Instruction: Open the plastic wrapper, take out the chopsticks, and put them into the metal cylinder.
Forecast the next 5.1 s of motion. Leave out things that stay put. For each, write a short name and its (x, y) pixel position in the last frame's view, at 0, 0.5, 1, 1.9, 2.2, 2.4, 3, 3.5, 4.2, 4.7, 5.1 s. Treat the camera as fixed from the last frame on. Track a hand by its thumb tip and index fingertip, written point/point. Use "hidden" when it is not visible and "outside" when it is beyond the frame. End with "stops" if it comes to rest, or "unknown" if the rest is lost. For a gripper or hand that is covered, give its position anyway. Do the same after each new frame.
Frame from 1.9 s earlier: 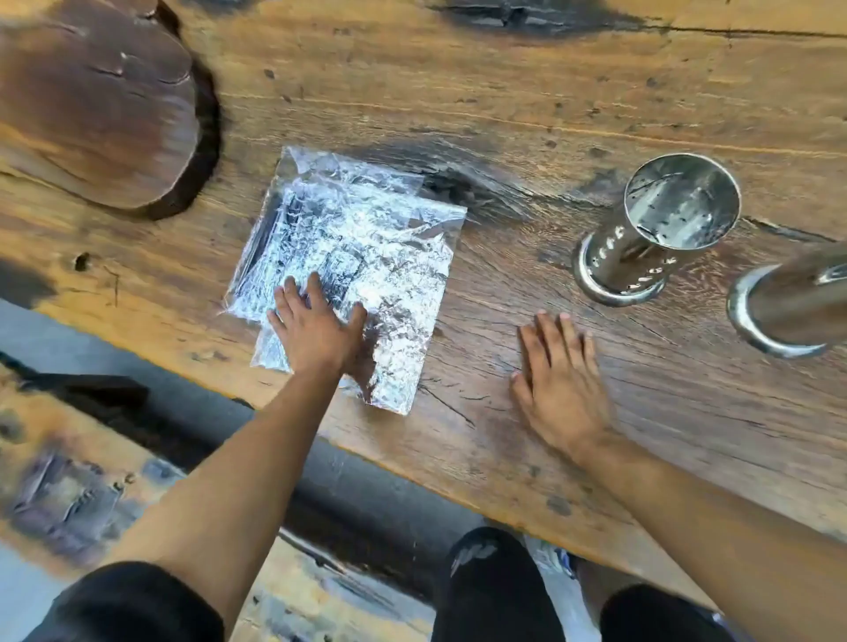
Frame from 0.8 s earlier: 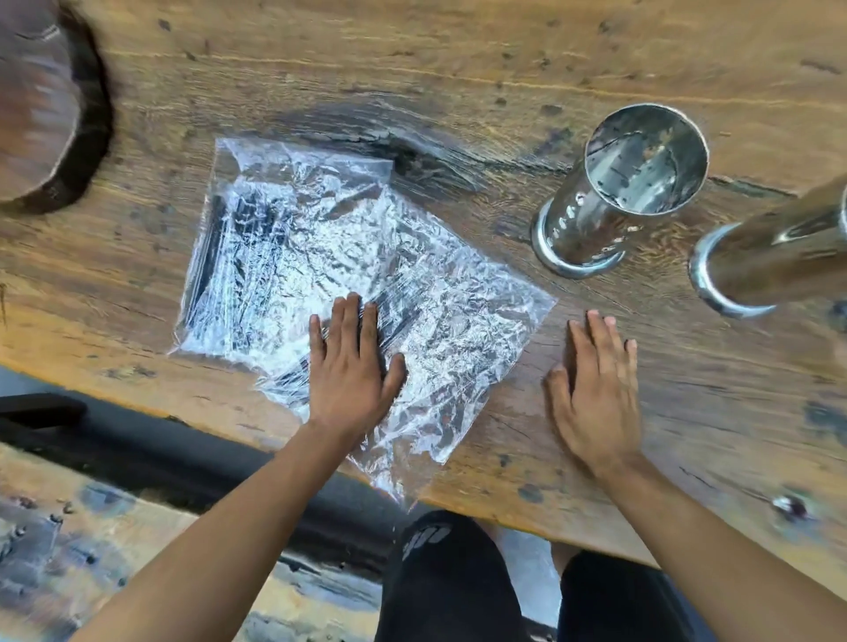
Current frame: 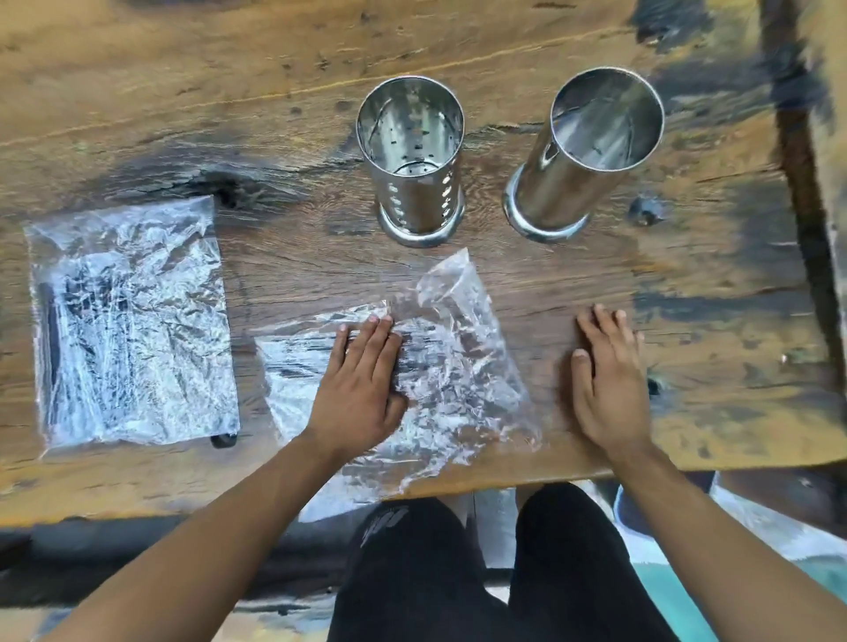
clear plastic wrapper: (397, 384) (409, 398) (410, 394) (412, 396) (411, 399) (409, 400) (411, 398) (411, 399) (410, 399) (408, 400) (423, 400)
bundle of brown chopsticks: (355, 351) (378, 351) stops
left hand: (398, 392)/(394, 335) (422, 380)/(411, 326) stops
right hand: (586, 352)/(590, 319) (551, 359)/(554, 344) (497, 367)/(510, 360) (486, 341)/(498, 353) (485, 351)/(502, 345) (503, 340)/(523, 354) (498, 328)/(510, 311) (542, 321)/(536, 318) (541, 366)/(566, 389) (518, 406)/(567, 436) (561, 410)/(584, 430)

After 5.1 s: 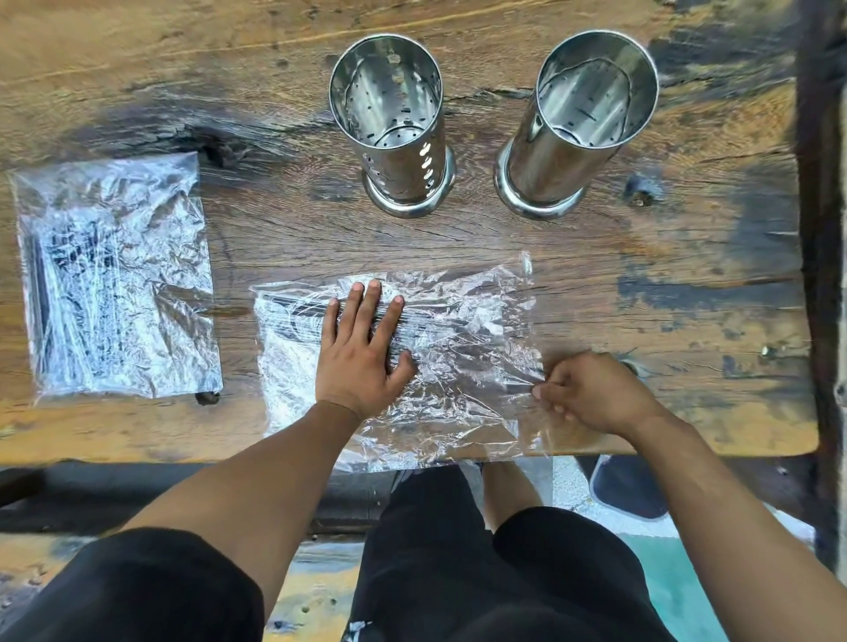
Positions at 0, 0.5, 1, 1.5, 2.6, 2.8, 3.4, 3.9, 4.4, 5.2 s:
clear plastic wrapper: (400, 371) (401, 366) (390, 360) (390, 368) (367, 368) (365, 367) (378, 369) (377, 370) (366, 369) (378, 374)
bundle of brown chopsticks: (357, 320) (357, 320) (357, 320) (357, 320) (347, 329) (345, 328) (358, 330) (363, 326) (347, 325) (381, 335)
left hand: (404, 349)/(393, 296) (399, 347)/(394, 294) (341, 335)/(358, 284) (330, 344)/(304, 287) (323, 341)/(297, 295) (323, 342)/(297, 295) (327, 340)/(300, 292) (328, 341)/(303, 292) (322, 341)/(290, 294) (328, 342)/(309, 294)
right hand: (535, 388)/(555, 409) (507, 337)/(493, 324) (452, 364)/(449, 342) (427, 360)/(427, 315) (394, 331)/(386, 311) (407, 338)/(394, 335) (399, 349)/(402, 323) (405, 340)/(395, 314) (383, 347)/(374, 312) (405, 340)/(404, 330)

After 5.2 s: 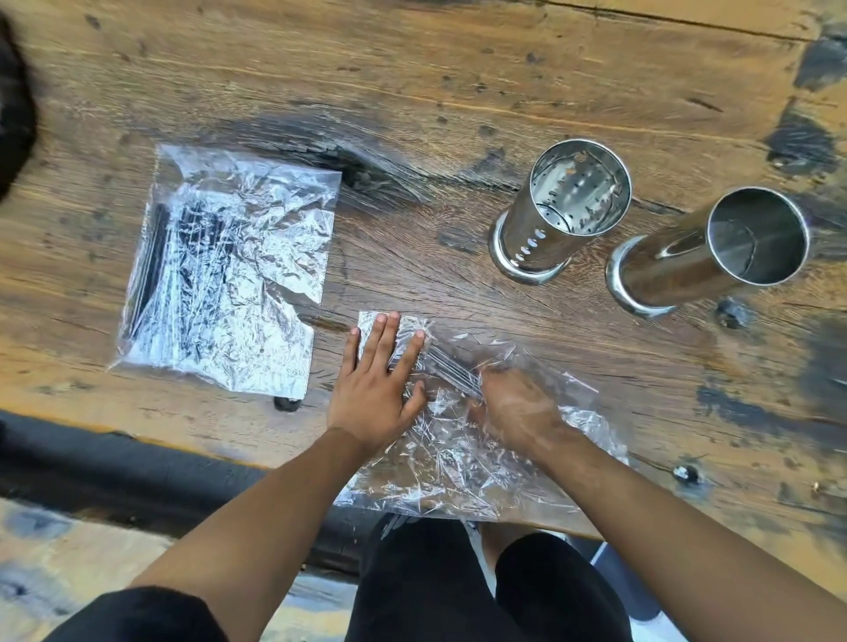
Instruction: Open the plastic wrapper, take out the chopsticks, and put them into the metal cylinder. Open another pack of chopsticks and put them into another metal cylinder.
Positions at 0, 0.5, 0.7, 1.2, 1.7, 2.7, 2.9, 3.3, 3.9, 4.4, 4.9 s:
clear plastic wrapper: (463, 421) (472, 424) (463, 395) (477, 365) (490, 361) (484, 357) (470, 372) (395, 366) (308, 104) (321, 58) (290, 44)
clear plastic wrapper: (228, 269) (228, 269) (228, 269) (228, 269) (228, 269) (228, 269) (228, 269) (228, 269) (228, 269) (228, 269) (243, 256)
bundle of brown chopsticks: (470, 383) (582, 435) (625, 453) outside outside (769, 228) stops
left hand: (421, 378)/(412, 328) (438, 397)/(411, 323) (429, 390)/(384, 320) (414, 373)/(387, 338) (452, 384)/(384, 332) (461, 379)/(409, 341) (430, 395)/(411, 369) (348, 400)/(324, 390) (235, 116)/(235, 92) (264, 83)/(239, 49) (271, 263)/(210, 230)
right hand: (491, 394)/(488, 382) (541, 417)/(570, 452) (583, 413)/(604, 455) (798, 282)/(798, 309) outside (738, 320)/(744, 302) (619, 393)/(646, 358) (511, 407)/(508, 348) (380, 290)/(396, 243) (386, 307)/(402, 256) (381, 296)/(395, 248)

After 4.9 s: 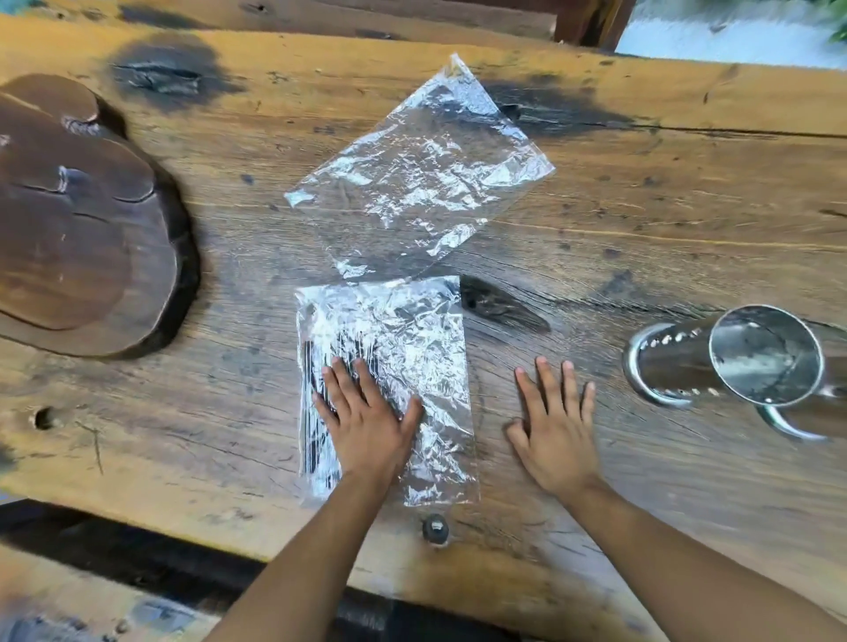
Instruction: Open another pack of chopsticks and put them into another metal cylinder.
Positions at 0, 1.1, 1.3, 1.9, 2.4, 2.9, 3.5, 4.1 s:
clear plastic wrapper: (388, 390) (596, 521) (638, 544) (675, 558) (664, 558) (662, 557) (659, 558) (656, 570)
bundle of black chopsticks: (340, 413) (550, 486) (605, 501) (648, 512) (636, 512) stops
left hand: (414, 396)/(354, 363) (599, 564)/(602, 497) (641, 582)/(645, 524) (695, 556)/(660, 480) (674, 555)/(654, 481) (673, 558)/(660, 486) (667, 568)/(650, 492) (618, 517)/(569, 441)
right hand: (516, 421)/(525, 371) (776, 581)/(782, 561) (796, 570)/(808, 554) (781, 559)/(788, 547) (823, 562)/(827, 569) (781, 506)/(783, 506) (833, 513)/(825, 517) (742, 558)/(715, 538)

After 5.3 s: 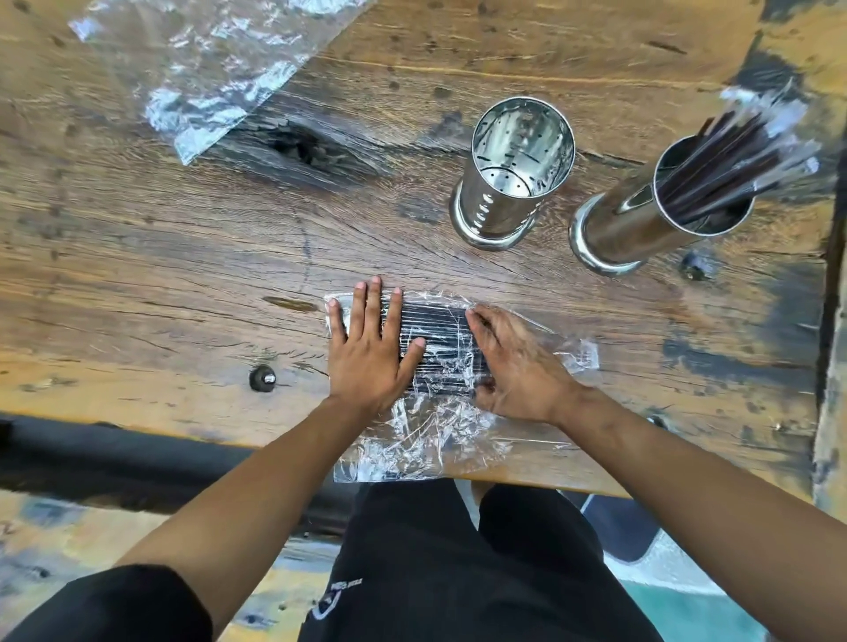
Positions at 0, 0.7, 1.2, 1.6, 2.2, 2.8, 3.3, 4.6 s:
clear plastic wrapper: (447, 380) (441, 383) (440, 381) (446, 382) (446, 381) (441, 384) (454, 389) (441, 401)
bundle of black chopsticks: (437, 347) (432, 346) (431, 341) (439, 345) (452, 350) (445, 343) (479, 362) (482, 386)
left hand: (419, 335)/(391, 285) (416, 333)/(390, 286) (409, 341)/(381, 292) (412, 340)/(383, 289) (416, 340)/(379, 290) (414, 341)/(380, 290) (415, 340)/(380, 289) (396, 348)/(369, 300)
right hand: (473, 389)/(472, 305) (492, 387)/(466, 320) (496, 355)/(473, 312) unknown

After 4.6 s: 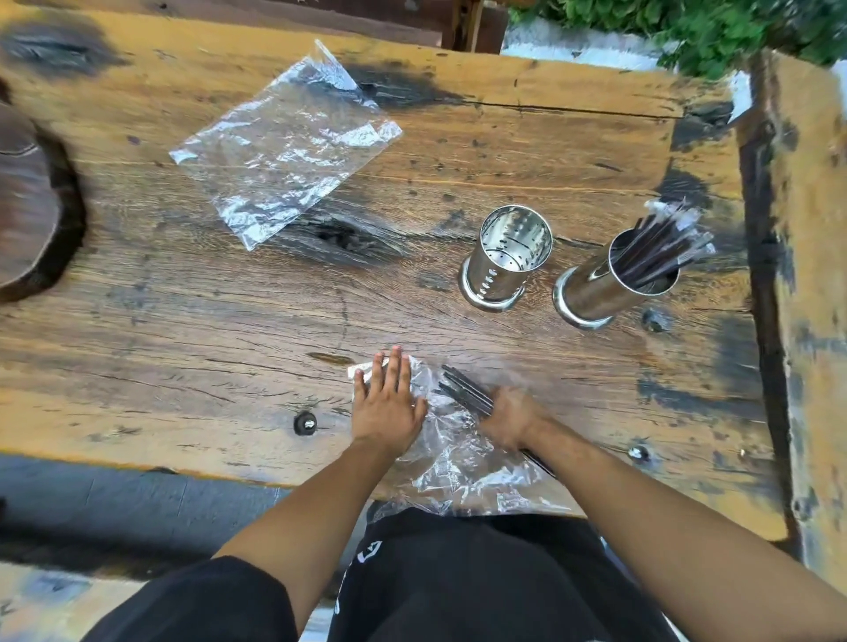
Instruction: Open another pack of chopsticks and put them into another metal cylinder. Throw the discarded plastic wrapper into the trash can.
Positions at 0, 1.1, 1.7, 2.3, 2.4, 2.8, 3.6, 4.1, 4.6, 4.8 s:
clear plastic wrapper: (461, 437) (384, 386) (387, 376) (384, 377) (385, 375) (384, 379) (423, 378) (412, 372) (409, 361) (400, 360)
bundle of black chopsticks: (496, 418) (622, 133) (553, 203) (532, 213) (526, 213) stops
left hand: (421, 392)/(396, 353) (383, 412)/(349, 369) (379, 398)/(350, 366) (389, 407)/(345, 364) (389, 406)/(347, 364) (390, 401)/(347, 365) (360, 387)/(335, 377) (286, 226)/(277, 210) (310, 189)/(305, 147) (300, 192)/(300, 170)
right hand: (485, 428)/(487, 420) (590, 131)/(603, 134) (520, 200)/(528, 200) (526, 189)/(561, 131) (524, 193)/(535, 144) (554, 205)/(579, 149) (430, 386)/(413, 342) (399, 359)/(421, 317) (389, 357)/(418, 317) (399, 349)/(414, 313)

